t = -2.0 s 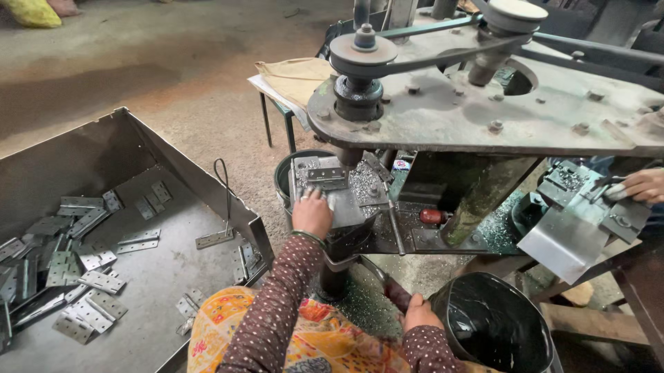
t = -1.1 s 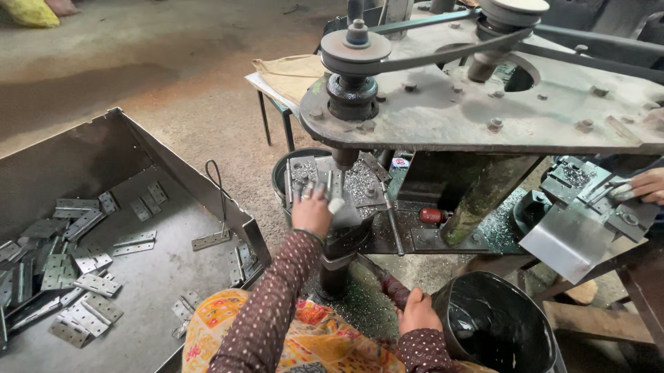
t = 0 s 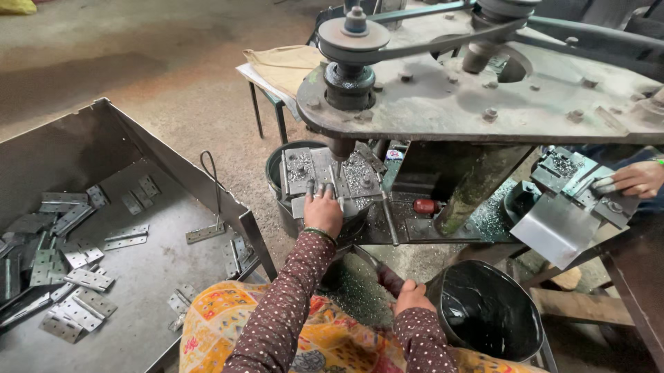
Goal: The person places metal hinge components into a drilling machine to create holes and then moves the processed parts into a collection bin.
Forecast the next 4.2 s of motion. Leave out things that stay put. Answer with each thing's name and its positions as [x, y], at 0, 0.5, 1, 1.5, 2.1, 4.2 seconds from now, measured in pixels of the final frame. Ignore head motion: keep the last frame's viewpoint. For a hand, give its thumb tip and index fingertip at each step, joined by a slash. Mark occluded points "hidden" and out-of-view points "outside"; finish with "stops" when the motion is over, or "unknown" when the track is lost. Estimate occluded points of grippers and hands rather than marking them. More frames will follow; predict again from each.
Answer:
bent wire rake tool: [213, 189] [213, 189] [213, 189] [213, 189] [213, 189] [117, 333]
steel hinge: [330, 179] [328, 177] [328, 174] [328, 167] [324, 167] [327, 162]
left hand: [342, 199]/[333, 198] [334, 198]/[330, 198] [339, 196]/[331, 197] [334, 196]/[331, 199] [329, 191]/[327, 194] outside
right hand: [405, 288]/[420, 294] [409, 277]/[416, 288] [388, 293]/[414, 280] [389, 309]/[416, 299] [389, 317]/[412, 298] [308, 280]/[315, 264]

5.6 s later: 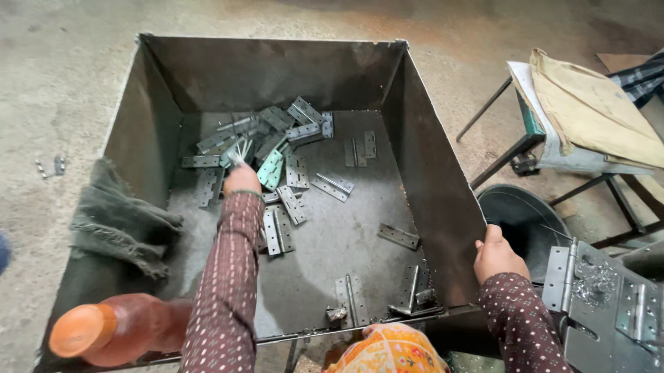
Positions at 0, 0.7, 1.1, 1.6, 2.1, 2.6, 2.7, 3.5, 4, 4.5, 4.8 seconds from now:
bent wire rake tool: [240, 150] [274, 174] [286, 137] [342, 272] [302, 131] [344, 279] [339, 286] [345, 267] [237, 150] [241, 277] [236, 270]
pile of steel hinges: [268, 155] [272, 206] [274, 204] [295, 235] [301, 232] [309, 241] [312, 247] [317, 250] [317, 250] [302, 250] [303, 255]
left hand: [243, 172]/[237, 167] [267, 232]/[264, 220] [293, 159]/[286, 158] [317, 318]/[322, 303] [312, 151]/[308, 154] [323, 324]/[328, 309] [318, 332]/[325, 312] [333, 302]/[335, 293] [240, 173]/[237, 173] [235, 347]/[234, 331] [239, 336]/[238, 308]

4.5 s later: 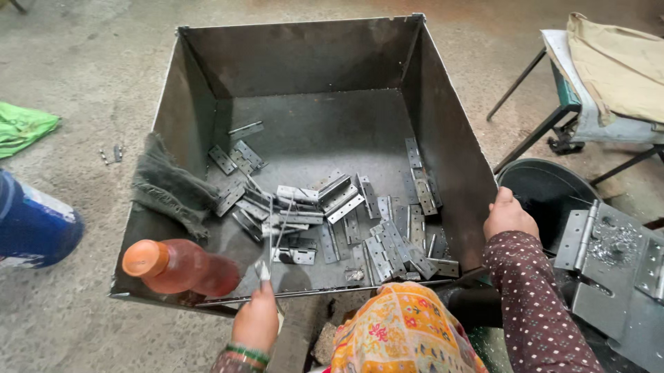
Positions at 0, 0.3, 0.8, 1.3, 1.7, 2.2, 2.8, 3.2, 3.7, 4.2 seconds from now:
bent wire rake tool: [270, 246] [264, 238] [236, 158] [273, 272] [215, 181] [224, 181] [219, 186] [223, 187] [237, 192] [325, 269]
pile of steel hinges: [322, 220] [323, 225] [338, 227] [333, 237] [341, 233] [341, 233] [341, 233] [341, 233] [341, 233] [339, 241]
left hand: [266, 299]/[265, 286] [268, 288]/[267, 265] [244, 184]/[242, 185] [264, 334]/[263, 309] [233, 213]/[227, 212] [240, 222]/[237, 217] [231, 219]/[229, 219] [234, 221]/[231, 219] [246, 228]/[242, 225] [309, 330]/[312, 306]

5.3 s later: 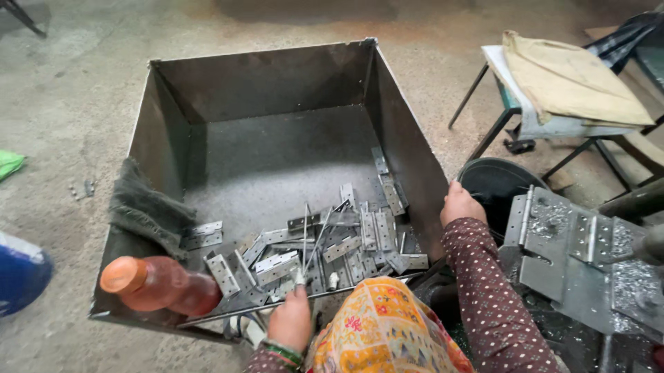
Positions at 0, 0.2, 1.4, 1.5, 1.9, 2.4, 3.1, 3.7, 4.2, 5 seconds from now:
bent wire rake tool: [308, 252] [314, 208] [343, 183] [352, 174] [345, 227] [407, 181] [461, 173] stops
steel hinge: hidden hidden hidden hidden hidden hidden hidden [345, 216] [500, 228] [583, 278]
pile of steel hinges: [316, 249] [330, 244] [330, 244] [330, 244] [321, 244] [359, 273] stops
left hand: [299, 301]/[298, 286] [303, 266]/[304, 251] [330, 225]/[329, 221] [348, 203]/[346, 202] [328, 266]/[331, 258] [368, 247]/[371, 228] [369, 204]/[357, 190] [351, 228]/[337, 219] [491, 248]/[487, 224] [572, 309]/[572, 285]
right hand: [447, 197]/[454, 186] [447, 196]/[454, 186] [446, 195]/[455, 177] [443, 213]/[451, 192] outside/[458, 357] outside outside outside outside outside

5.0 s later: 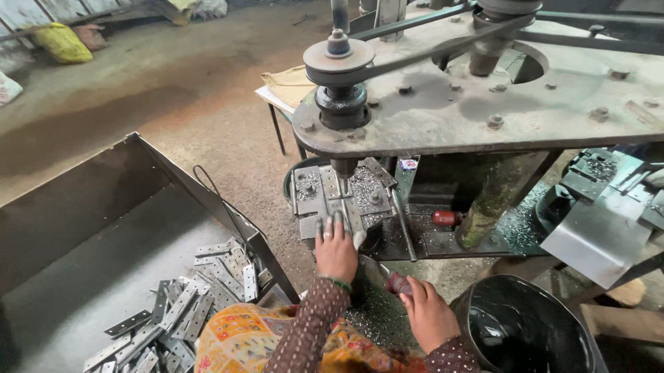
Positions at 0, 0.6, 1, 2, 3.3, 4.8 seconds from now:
drill press lever with red wrapped grip: [397, 283] [402, 302] [404, 308] [402, 301] [403, 311] [403, 294]
steel hinge: [344, 216] [338, 203] [341, 203] [336, 194] [334, 184] [342, 209]
left hand: [350, 240]/[344, 224] [343, 224]/[335, 212] [344, 223]/[339, 212] [339, 222]/[338, 222] [337, 210]/[336, 210] [346, 231]/[341, 220]
right hand: [403, 296]/[412, 278] [408, 328]/[422, 300] [413, 331]/[425, 311] [403, 329]/[422, 306] [403, 339]/[420, 318] [405, 313]/[423, 294]

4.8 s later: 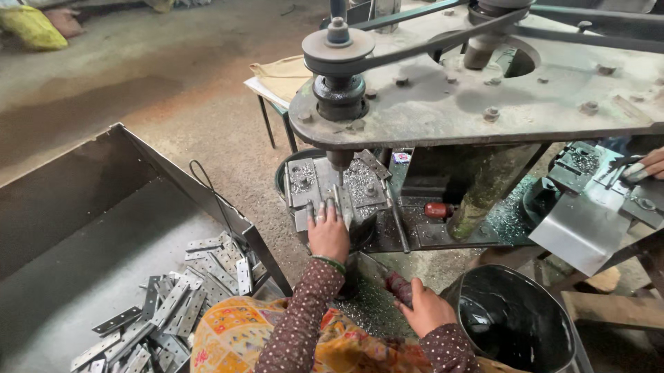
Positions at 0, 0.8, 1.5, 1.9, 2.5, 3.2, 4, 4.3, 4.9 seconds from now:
drill press lever with red wrapped grip: [397, 286] [398, 302] [396, 295] [396, 302] [395, 299] [411, 289] [405, 291] stops
steel hinge: [336, 202] [332, 198] [331, 188] [331, 181] [319, 173] [331, 178] stops
steel hinge: hidden hidden hidden hidden hidden [210, 273] [193, 255] [293, 216] [334, 221]
left hand: [341, 224]/[336, 213] [336, 217]/[334, 212] [337, 209]/[333, 205] [338, 205]/[333, 208] [333, 208]/[329, 212] [209, 290]/[204, 271] [185, 255]/[173, 249] [276, 227]/[264, 214] [338, 251]/[332, 227]
right hand: [401, 305]/[418, 285] [409, 330]/[419, 298] [402, 328]/[418, 300] [409, 343]/[419, 306] [396, 339]/[413, 307] [402, 298]/[421, 284] [395, 298]/[415, 281] [392, 299]/[411, 283] [393, 299]/[410, 280]

